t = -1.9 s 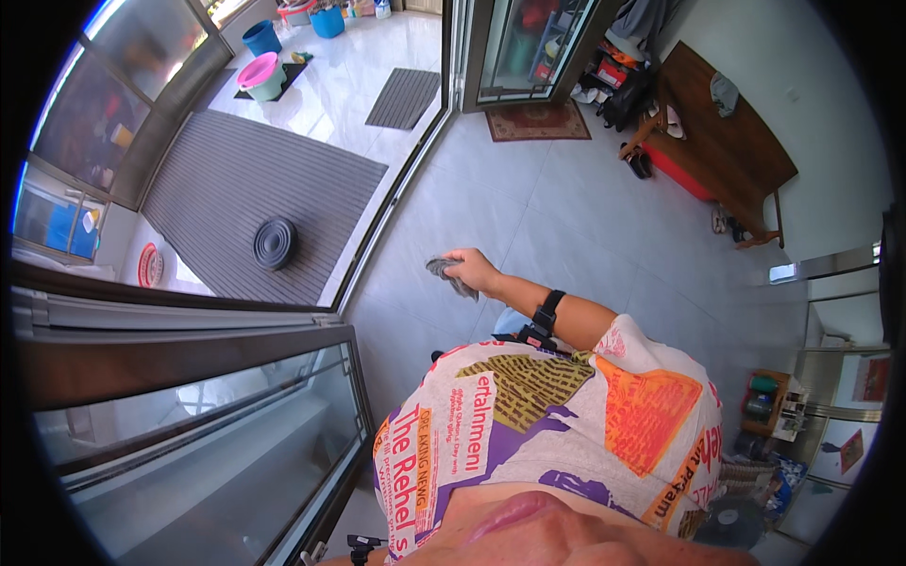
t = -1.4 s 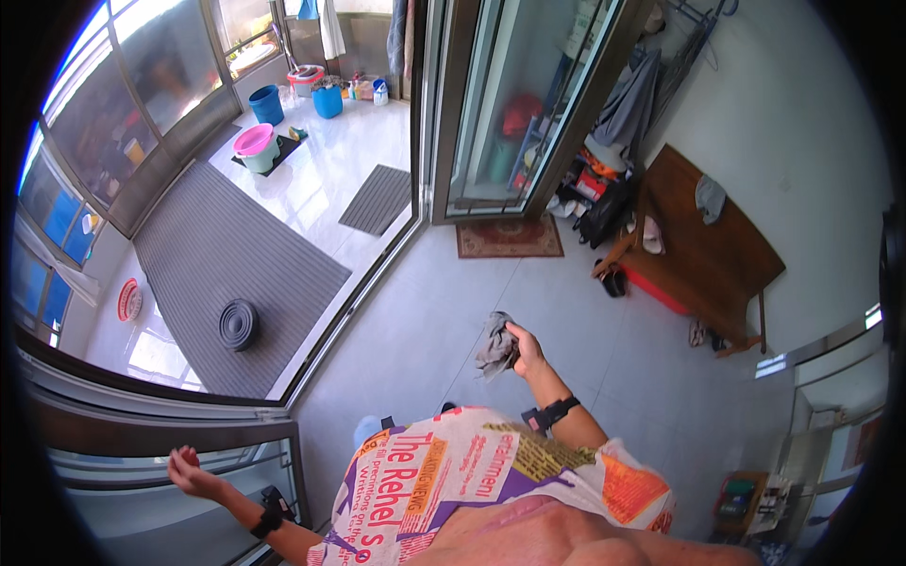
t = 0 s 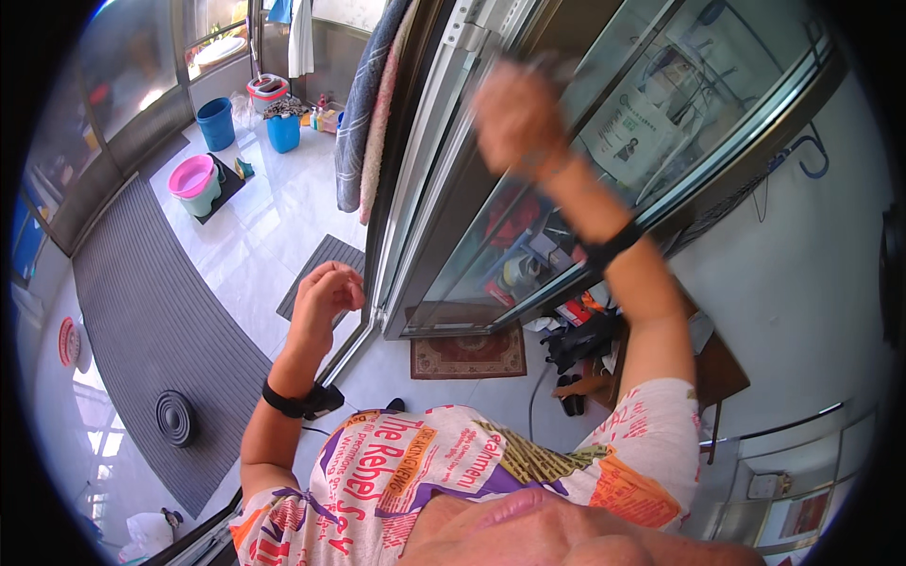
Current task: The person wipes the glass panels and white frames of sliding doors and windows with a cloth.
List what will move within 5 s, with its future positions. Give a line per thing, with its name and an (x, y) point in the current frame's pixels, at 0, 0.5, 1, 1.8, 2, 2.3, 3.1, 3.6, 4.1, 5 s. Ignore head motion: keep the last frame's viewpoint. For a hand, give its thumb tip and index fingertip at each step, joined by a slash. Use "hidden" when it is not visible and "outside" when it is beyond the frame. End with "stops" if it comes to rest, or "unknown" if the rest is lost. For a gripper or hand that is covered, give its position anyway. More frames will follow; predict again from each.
gray cleaning cloth: (538, 68) outside outside outside hidden outside hidden hidden hidden (447, 96)
left hand: (345, 269)/(354, 277) (402, 208)/(411, 221) (400, 226)/(402, 242) (401, 234)/(403, 251) (408, 241)/(410, 258) (395, 247)/(397, 262) (379, 238)/(381, 253) (385, 261)/(386, 277) (369, 252)/(371, 268) (370, 263)/(373, 279)
right hand: (497, 112)/(488, 99) (544, 3)/outside outside outside unknown

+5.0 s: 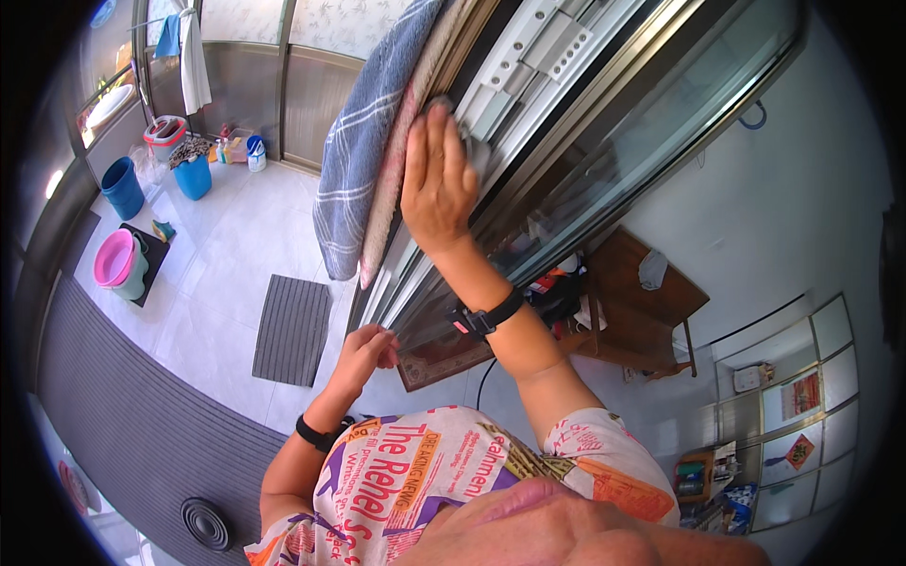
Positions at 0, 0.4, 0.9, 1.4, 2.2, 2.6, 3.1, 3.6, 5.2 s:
gray cleaning cloth: (464, 141) (403, 297) (477, 299) (466, 298) (443, 315) (444, 322) (483, 309) (503, 202) (426, 286)
left hand: (388, 327)/(395, 341) (382, 284)/(405, 277) (463, 298)/(466, 289) (454, 313)/(430, 284) (403, 292)/(415, 288) (396, 320)/(404, 320) (414, 323)/(413, 319) (492, 216)/(488, 169) (434, 301)/(430, 266)
right hand: (421, 149)/(427, 115) (416, 273)/(409, 256) (502, 260)/(491, 253) (492, 290)/(497, 274) (459, 326)/(460, 311) (473, 303)/(478, 295) (484, 294)/(490, 285) (531, 309)/(529, 297) (517, 355)/(513, 351)

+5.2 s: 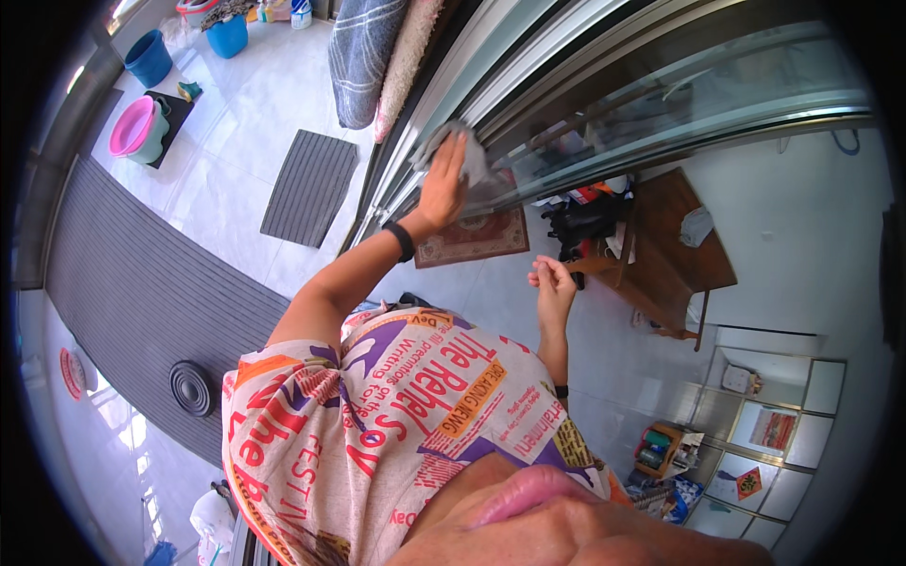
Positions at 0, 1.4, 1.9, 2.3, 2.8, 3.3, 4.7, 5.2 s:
gray cleaning cloth: (459, 153) (448, 30) (482, 4) outside (520, 73) (624, 23) (572, 136) (549, 164)
left hand: (464, 172)/(467, 130) (474, 83)/(430, 19) outside outside (546, 86)/(526, 14) (621, 23)/outside (383, 244)/(374, 217) (383, 306)/(381, 309)
right hand: (543, 259)/(539, 254) (539, 305)/(537, 300) (522, 300)/(518, 296) (528, 296)/(525, 294) (519, 306)/(516, 305) (521, 307)/(519, 305) (554, 149)/(562, 123) (556, 197)/(549, 176)

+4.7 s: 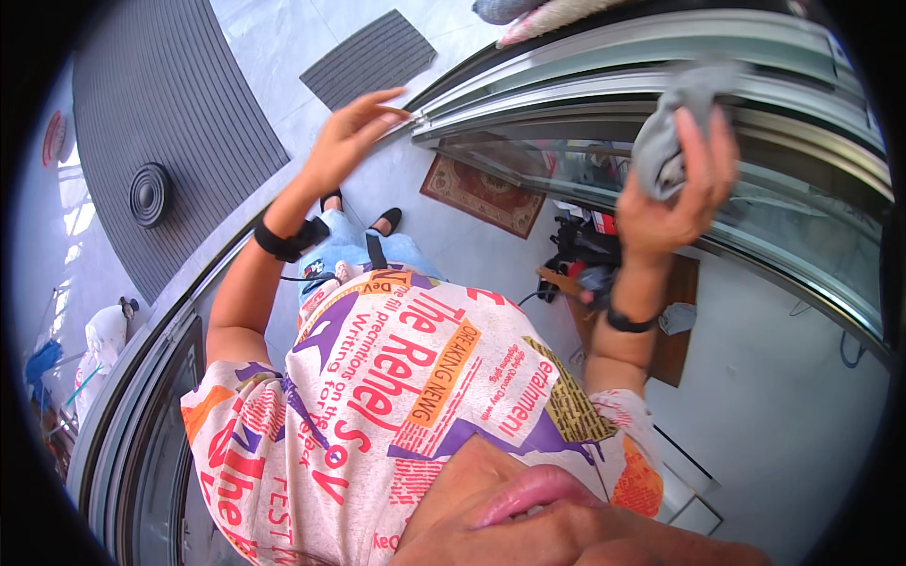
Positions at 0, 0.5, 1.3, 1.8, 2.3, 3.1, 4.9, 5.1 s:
gray cleaning cloth: (674, 130) (603, 163) (555, 145) (497, 147) (535, 193) hidden hidden hidden
left hand: (392, 121)/(402, 92) (355, 196)/(351, 199) (361, 233)/(359, 235) (302, 275)/(300, 277) (360, 309)/(351, 298) (356, 363)/(356, 361) (484, 58)/(497, 55) (482, 61)/(505, 57)
right hand: (644, 131)/(674, 108) (589, 198)/(596, 173) (559, 180)/(552, 155) (511, 172)/(499, 154) (534, 239)/(537, 222) (511, 328)/(506, 330) unknown

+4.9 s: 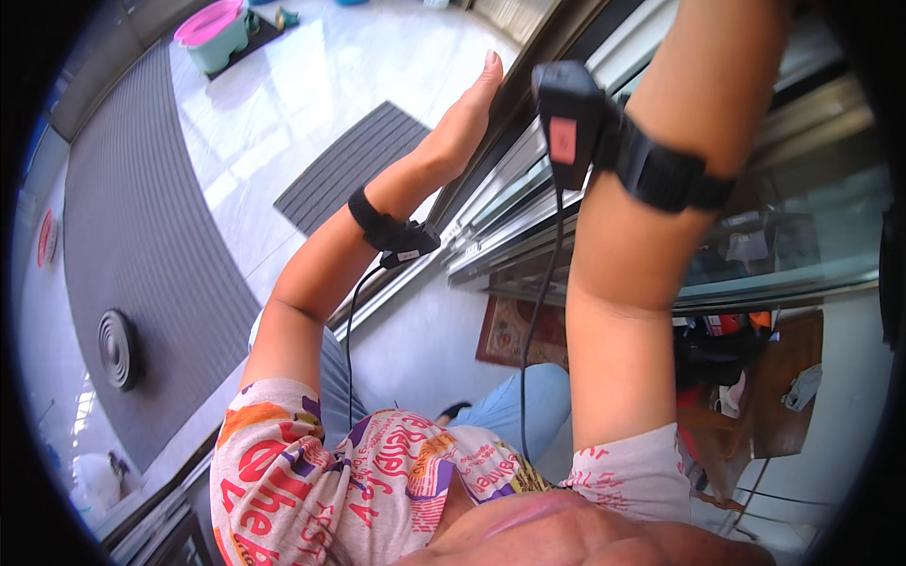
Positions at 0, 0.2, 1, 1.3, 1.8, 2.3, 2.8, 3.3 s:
gray cleaning cloth: hidden hidden hidden outside (513, 142) (494, 185) (480, 216) hidden
left hand: (486, 55)/(505, 74) (486, 66)/(519, 75) (497, 112)/(531, 107) (495, 105)/(528, 108) (459, 75)/(527, 102) (450, 82)/(522, 108) (484, 64)/(535, 106) (471, 64)/(523, 108)

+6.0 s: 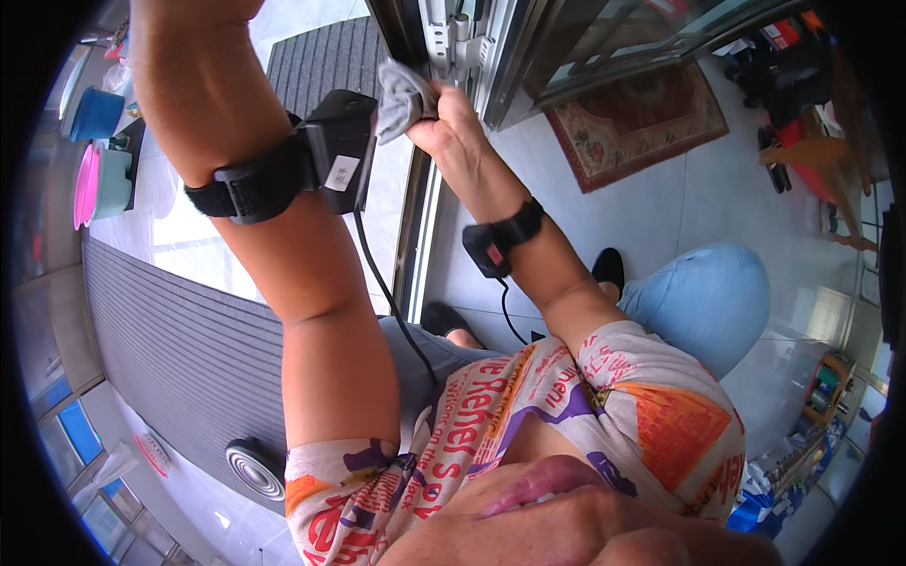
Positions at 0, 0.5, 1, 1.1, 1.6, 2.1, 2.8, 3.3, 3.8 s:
gray cleaning cloth: (403, 99) (413, 99) outside outside (457, 2) hidden hidden hidden outside

